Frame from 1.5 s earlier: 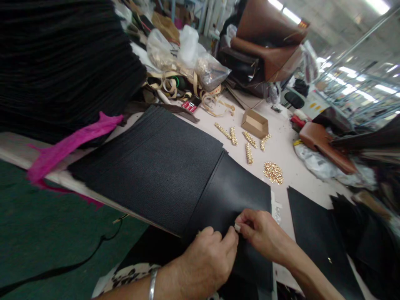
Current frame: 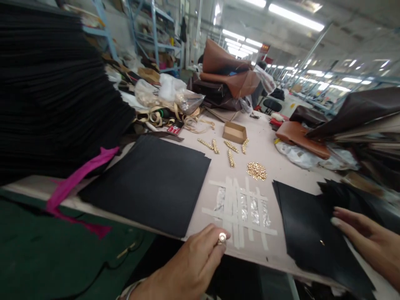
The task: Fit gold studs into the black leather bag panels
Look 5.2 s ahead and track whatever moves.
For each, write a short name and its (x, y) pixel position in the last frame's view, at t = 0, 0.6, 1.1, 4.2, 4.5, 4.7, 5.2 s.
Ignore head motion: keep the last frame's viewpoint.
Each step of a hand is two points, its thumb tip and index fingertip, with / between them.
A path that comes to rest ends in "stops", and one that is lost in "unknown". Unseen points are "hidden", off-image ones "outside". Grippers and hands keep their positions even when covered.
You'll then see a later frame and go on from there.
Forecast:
black leather panel: (153, 183) (153, 183) (153, 183) hidden (230, 208) (230, 211) (223, 211)
handful of gold studs: (222, 239) (163, 244) (114, 248) hidden hidden hidden hidden
gold stud cap: hidden hidden hidden hidden hidden (267, 170) (225, 218)
left hand: (224, 245)/(232, 251) (186, 267)/(188, 273) (129, 230)/(140, 232) unknown

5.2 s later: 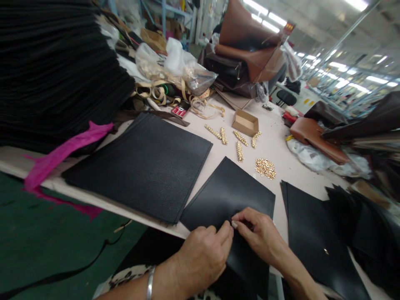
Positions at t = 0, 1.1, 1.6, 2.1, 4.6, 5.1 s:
black leather panel: (230, 212) (229, 212) (300, 231) (314, 231) stops
black leather panel: (145, 168) (145, 168) (145, 168) (145, 168) (145, 168) (138, 200)
handful of gold studs: hidden hidden (227, 243) (222, 246) (126, 245) hidden
gold stud cap: (233, 222) (230, 217) (289, 237) (324, 255) stops
left hand: (225, 254)/(232, 229) (212, 243)/(231, 233) (226, 250)/(237, 223) (225, 251)/(231, 221) (126, 257)/(155, 217) (103, 225)/(120, 209)
right hand: (237, 222)/(233, 225) (261, 210)/(263, 203) (336, 228)/(330, 218) (245, 254)/(232, 241) unknown

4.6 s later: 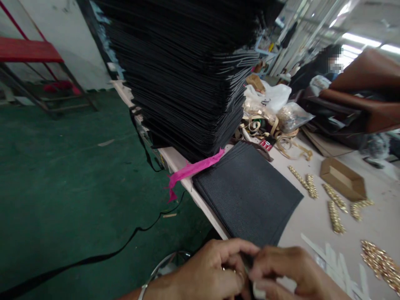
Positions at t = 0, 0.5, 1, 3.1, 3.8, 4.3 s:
black leather panel: (250, 196) (244, 227) (242, 230) (316, 292) (328, 297) (326, 292)
left hand: (243, 290)/(260, 258) (230, 243)/(229, 227) (242, 255)/(242, 238) outside outside outside

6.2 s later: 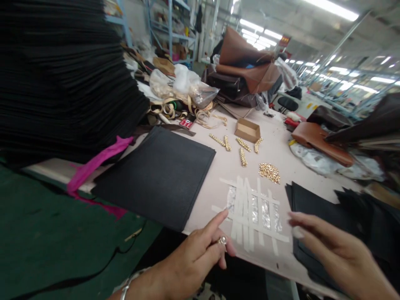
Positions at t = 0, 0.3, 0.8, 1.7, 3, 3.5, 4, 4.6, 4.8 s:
black leather panel: (161, 175) (161, 175) (161, 175) (159, 195) (232, 210) hidden hidden (230, 212) (232, 211)
gold stud cap: hidden hidden hidden hidden hidden hidden hidden (246, 201) (236, 219)
left hand: (223, 244)/(226, 209) (210, 250)/(210, 207) (149, 229)/(157, 228) (142, 201)/(149, 209) (215, 231)/(233, 217) unknown

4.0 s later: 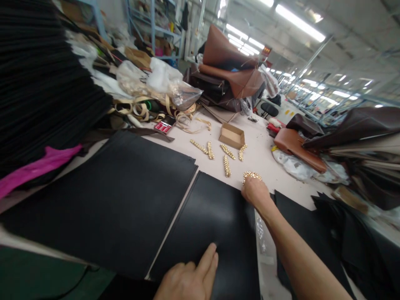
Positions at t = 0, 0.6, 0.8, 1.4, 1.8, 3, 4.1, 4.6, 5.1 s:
black leather panel: hidden (212, 237) (214, 236) (215, 234) (215, 234) (307, 257) stops
handful of gold studs: hidden hidden hidden hidden hidden (198, 283) (176, 280) (174, 278) (165, 277)
gold stud cap: hidden (229, 223) (218, 249) (217, 250) (217, 247) (330, 283) (330, 283) hidden hidden
right hand: (248, 186)/(247, 186) (233, 221)/(230, 222) (221, 251)/(218, 253) (221, 247)/(219, 253) (222, 247)/(222, 249) unknown

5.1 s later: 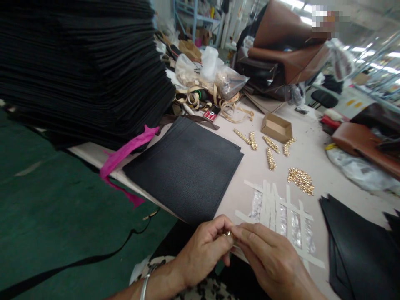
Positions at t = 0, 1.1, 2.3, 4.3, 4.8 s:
black leather panel: (186, 168) (186, 168) (187, 194) hidden hidden
handful of gold studs: (226, 234) (174, 216) (146, 238) hidden hidden
left hand: (234, 238)/(236, 243) (173, 228)/(180, 219) (169, 219)/(175, 206) unknown
right hand: (247, 244)/(228, 229) (181, 219)/(173, 215) (195, 193)/(195, 192) (314, 189)/(301, 183) (289, 181)/(287, 182)

